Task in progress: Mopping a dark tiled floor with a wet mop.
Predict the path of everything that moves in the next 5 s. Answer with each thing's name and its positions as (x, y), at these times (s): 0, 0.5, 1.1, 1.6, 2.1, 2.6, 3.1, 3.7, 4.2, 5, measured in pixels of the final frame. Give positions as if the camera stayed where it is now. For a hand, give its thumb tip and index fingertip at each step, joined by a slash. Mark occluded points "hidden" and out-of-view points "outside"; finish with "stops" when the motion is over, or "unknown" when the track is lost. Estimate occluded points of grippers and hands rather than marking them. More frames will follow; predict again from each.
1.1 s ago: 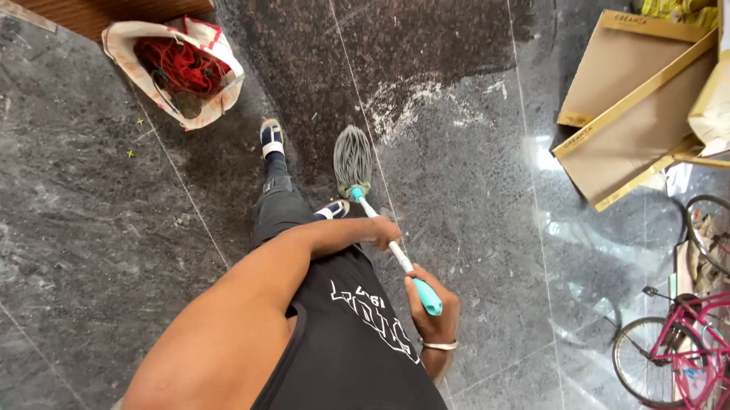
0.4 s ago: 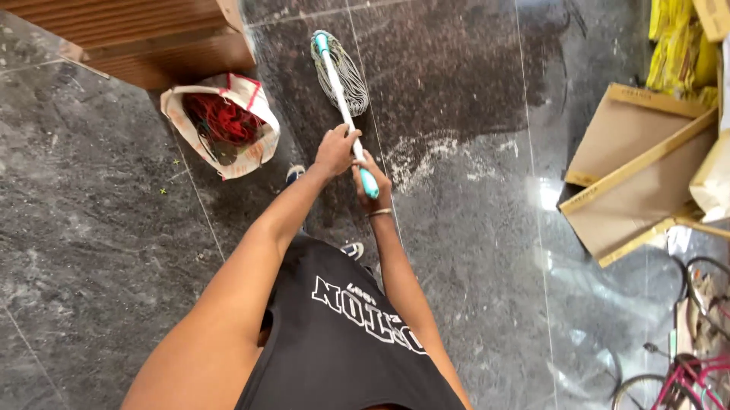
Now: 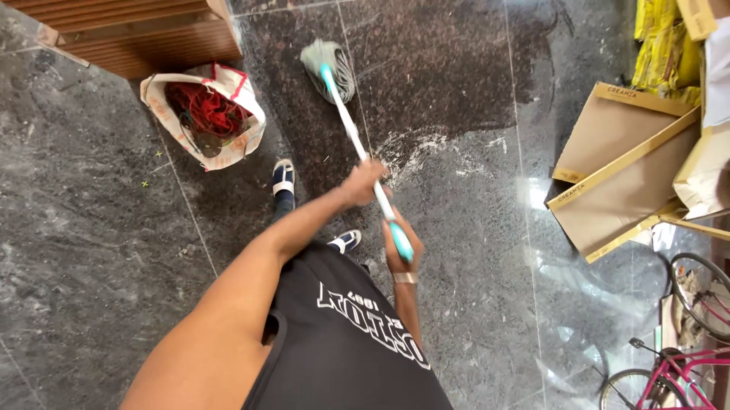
string mop with white and teal handle: (354, 137) (387, 191) (372, 101) outside (412, 147) (411, 181) outside (393, 64) (409, 182) (363, 62)
left hand: (389, 190)/(386, 172) (398, 237)/(398, 234) (373, 153)/(377, 146) (333, 98)/(326, 89) (426, 205)/(437, 189) (422, 237)/(421, 235) (387, 97)/(394, 59) (405, 145)/(407, 102) (425, 229)/(424, 225) (391, 95)/(382, 94)
right hand: (386, 218)/(392, 206) (424, 285)/(427, 278) (380, 177)/(385, 169) outside (450, 233)/(455, 221) (446, 282)/(449, 275) (399, 51)/(401, 42) (434, 143)/(438, 132) (467, 261)/(469, 254) (397, 104)/(397, 95)

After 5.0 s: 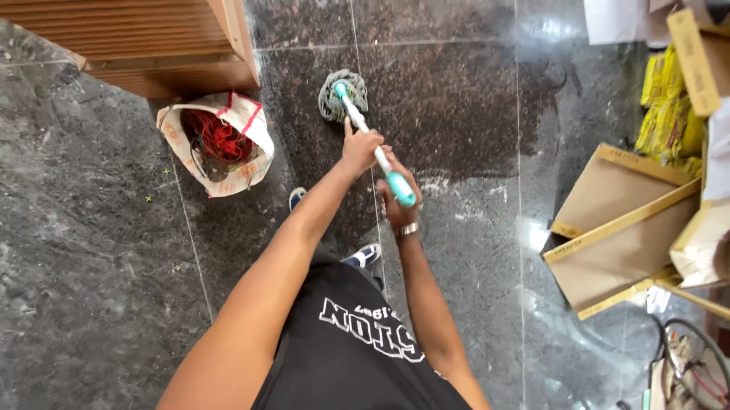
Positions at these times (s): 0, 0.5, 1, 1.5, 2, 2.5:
string mop with white and teal handle: (362, 125) (362, 128) (342, 47) (350, 46) (420, 251) (407, 276)
left hand: (387, 152)/(379, 150) (386, 174)/(382, 173) (374, 145)/(376, 118) (388, 139)/(383, 100) (432, 269)/(429, 262) (405, 284)/(406, 283)
right hand: (385, 175)/(386, 166) (401, 216)/(396, 208) (375, 137)/(378, 120) (393, 118)/(393, 109) (507, 338)/(504, 332) (475, 378)/(473, 374)

